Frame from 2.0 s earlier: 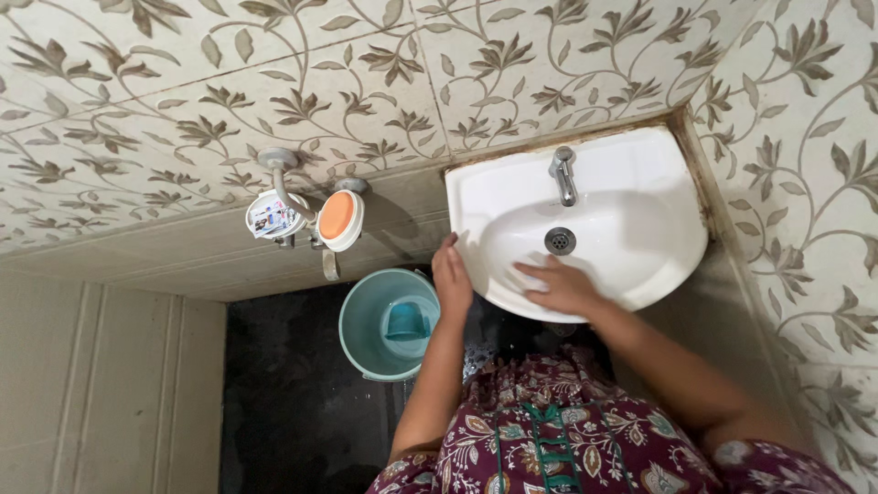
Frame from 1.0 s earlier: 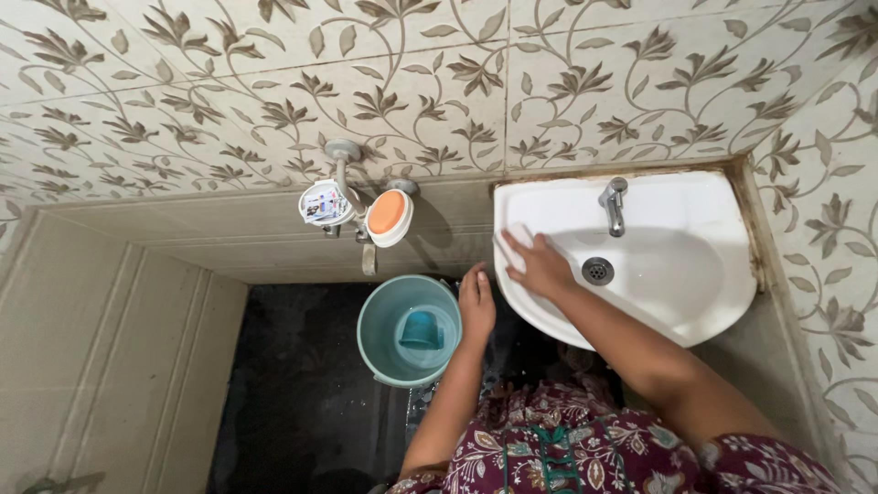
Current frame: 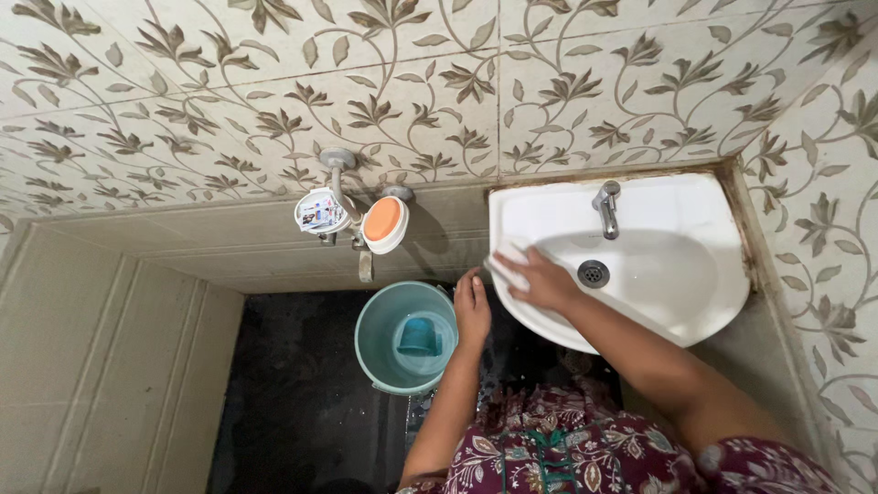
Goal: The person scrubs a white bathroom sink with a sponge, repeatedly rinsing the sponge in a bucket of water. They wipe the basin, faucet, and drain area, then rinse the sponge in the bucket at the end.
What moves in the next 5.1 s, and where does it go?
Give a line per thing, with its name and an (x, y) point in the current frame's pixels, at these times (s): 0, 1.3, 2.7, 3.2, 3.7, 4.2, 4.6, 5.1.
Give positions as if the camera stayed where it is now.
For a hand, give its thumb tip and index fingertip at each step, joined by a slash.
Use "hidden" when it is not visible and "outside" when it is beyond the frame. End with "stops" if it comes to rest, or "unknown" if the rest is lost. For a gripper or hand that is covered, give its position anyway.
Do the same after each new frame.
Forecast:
white sponge: (509, 265) (566, 314) (526, 296) (511, 232) (511, 270) (513, 262) (514, 233) (512, 247)
left hand: (475, 278)/(478, 269) (493, 277)/(494, 266) (491, 283)/(489, 271) (495, 287)/(491, 274) (496, 282)/(492, 270) (489, 283)/(485, 270) (496, 285)/(494, 270) (502, 279)/(498, 264)
right hand: (507, 294)/(493, 252) (566, 336)/(544, 296) (531, 324)/(509, 283) (506, 260)/(497, 222) (512, 300)/(496, 260) (510, 291)/(497, 248) (505, 259)/(499, 220) (507, 274)/(499, 234)

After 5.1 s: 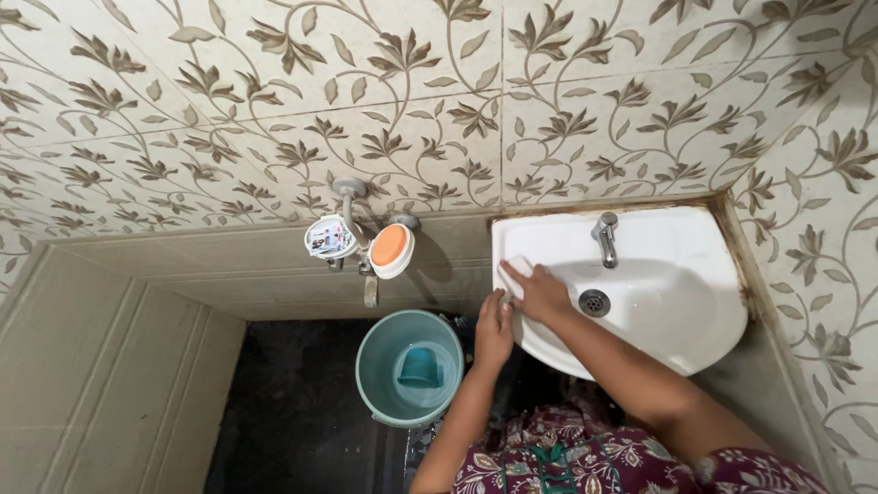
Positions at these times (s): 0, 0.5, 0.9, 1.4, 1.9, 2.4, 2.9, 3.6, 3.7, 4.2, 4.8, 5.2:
white sponge: (514, 274) (508, 260) (506, 224) (518, 223) (528, 228) (559, 223) (532, 262) (552, 249) (571, 242) (527, 249) (530, 245) (551, 235)
left hand: (505, 305)/(501, 291) (499, 316)/(494, 302) (495, 317)/(489, 303) (495, 318)/(489, 302) (494, 324)/(488, 309) (509, 329)/(502, 313) (514, 338)/(506, 314) (514, 343)/(505, 325) (520, 353)/(505, 328) (521, 349)/(503, 321) (527, 336)/(500, 313) (524, 288)/(511, 253)
right hand: (509, 300)/(501, 262) (508, 282)/(503, 254) (501, 245)/(499, 220) (513, 246)/(509, 220) (517, 248)/(517, 220) (542, 243)/(549, 215) (526, 284)/(519, 255) (542, 277)/(540, 248) (556, 262)/(560, 233) (521, 272)/(515, 245) (522, 269)/(517, 243) (536, 258)/(538, 230)

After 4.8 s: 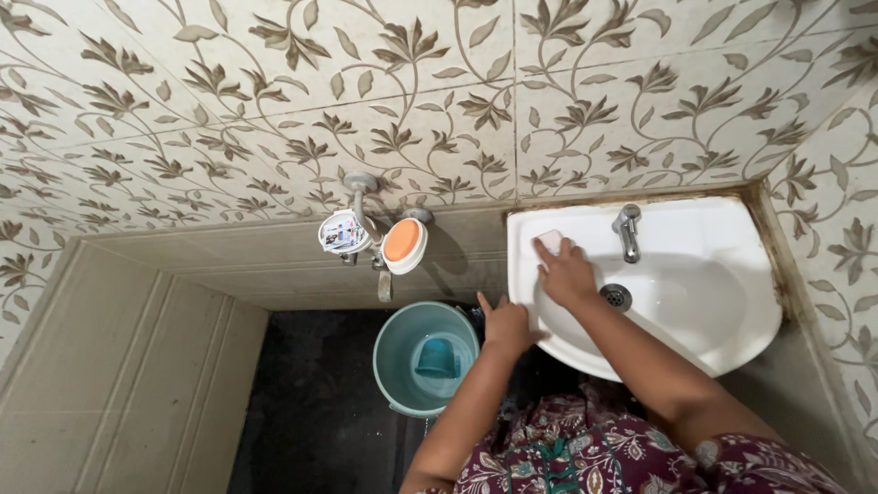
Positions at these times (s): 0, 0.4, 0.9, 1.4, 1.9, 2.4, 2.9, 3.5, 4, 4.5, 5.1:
white sponge: (549, 244) (571, 234) (585, 225) (582, 234) (658, 229) (653, 211) (641, 216) (651, 213) (646, 208) (639, 207) (641, 238)
left hand: (544, 338)/(517, 314) (542, 288)/(529, 252) (538, 285)/(527, 254) (547, 287)/(532, 256) (568, 301)/(554, 267) (575, 306)/(561, 271) (563, 307)/(546, 273) (565, 306)/(550, 273) (577, 308)/(562, 273) stops
right hand: (540, 269)/(536, 242) (555, 258)/(558, 229) (566, 249)/(575, 219) (566, 259)/(573, 229) (642, 245)/(649, 216) (634, 236)/(639, 206) (623, 241)/(627, 212) (629, 231)/(639, 205) (625, 226)/(633, 198) (620, 224)/(628, 196) (637, 245)/(647, 225)

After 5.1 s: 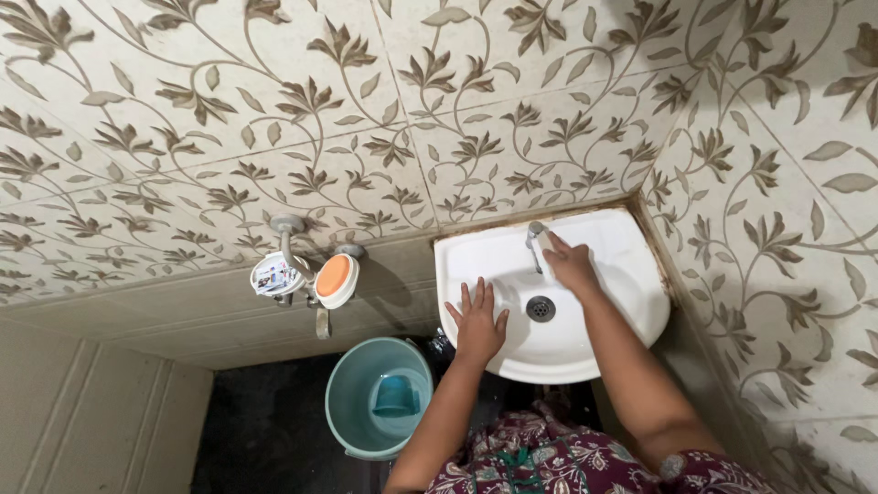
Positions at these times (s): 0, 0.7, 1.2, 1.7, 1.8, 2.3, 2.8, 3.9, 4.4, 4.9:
white sponge: (549, 244) (552, 240) (551, 235) (554, 258) (551, 244) (550, 251) (538, 284) (519, 249) (527, 264) (524, 238)
left hand: (506, 313)/(488, 283) (510, 319)/(493, 291) (510, 321)/(492, 292) (510, 322)/(492, 293) (509, 324)/(492, 295) (510, 321)/(493, 292) (504, 321)/(485, 293) (486, 323)/(466, 298) (501, 321)/(483, 294) (495, 326)/(476, 299)
right hand: (546, 251)/(553, 233) (541, 251)/(550, 229) (540, 248)/(548, 226) (551, 262)/(559, 250) (551, 244)/(555, 236) (548, 261)/(556, 248) (536, 315)/(534, 283) (515, 270)/(514, 255) (529, 291)/(525, 267) (521, 267)/(519, 247)

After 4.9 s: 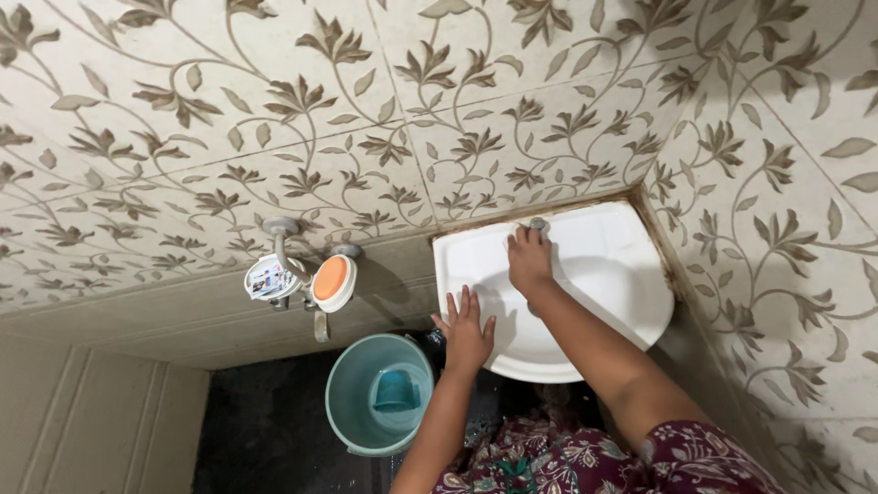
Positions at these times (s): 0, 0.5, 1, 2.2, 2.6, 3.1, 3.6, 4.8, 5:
white sponge: (521, 229) (509, 228) (514, 240) (556, 237) (551, 232) (563, 242) (570, 262) (602, 225) (564, 235)
left hand: (493, 320)/(473, 293) (483, 318)/(462, 291) (487, 321)/(467, 292) (490, 323)/(470, 296) (495, 322)/(475, 294) (517, 321)/(500, 291) (520, 324)/(504, 294) (521, 327)/(506, 296) (527, 326)/(512, 295)
right hand: (518, 259)/(515, 238) (511, 253)/(514, 235) (516, 265)/(513, 242) (550, 249)/(564, 231) (544, 239)/(558, 227) (547, 254)/(562, 234) (563, 276)/(573, 254) (590, 248)/(595, 223) (559, 259)/(558, 235)

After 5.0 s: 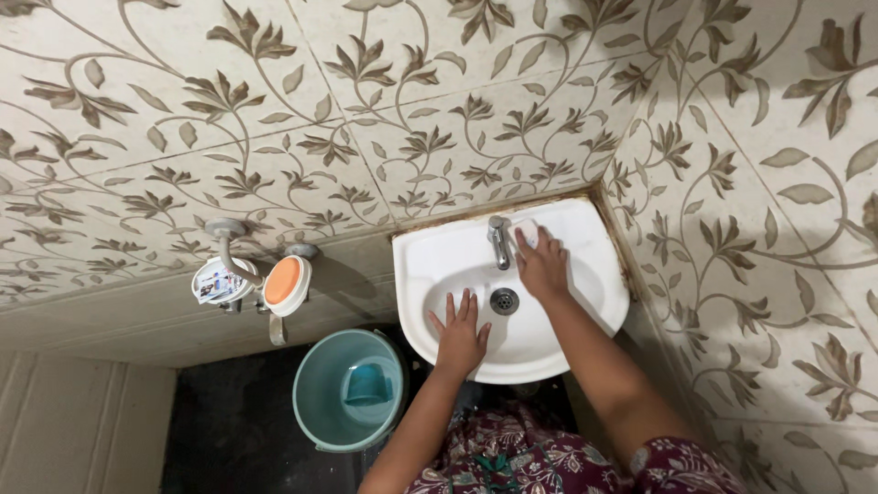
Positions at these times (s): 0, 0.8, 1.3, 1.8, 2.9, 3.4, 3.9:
white sponge: (525, 233) (540, 218) (575, 215) (581, 213) (595, 290) (578, 284) (490, 333)
left hand: (487, 327)/(472, 297) (474, 327)/(456, 297) (475, 329)/(458, 298) (482, 333)/(467, 302) (506, 334)/(493, 301) (491, 335)/(476, 306) (472, 338)/(458, 309)
right hand: (521, 258)/(519, 233) (528, 238)/(529, 213) (556, 232)/(567, 210) (569, 234)/(578, 208) (584, 317)/(585, 288) (578, 301)/(569, 296) (486, 337)/(485, 324)

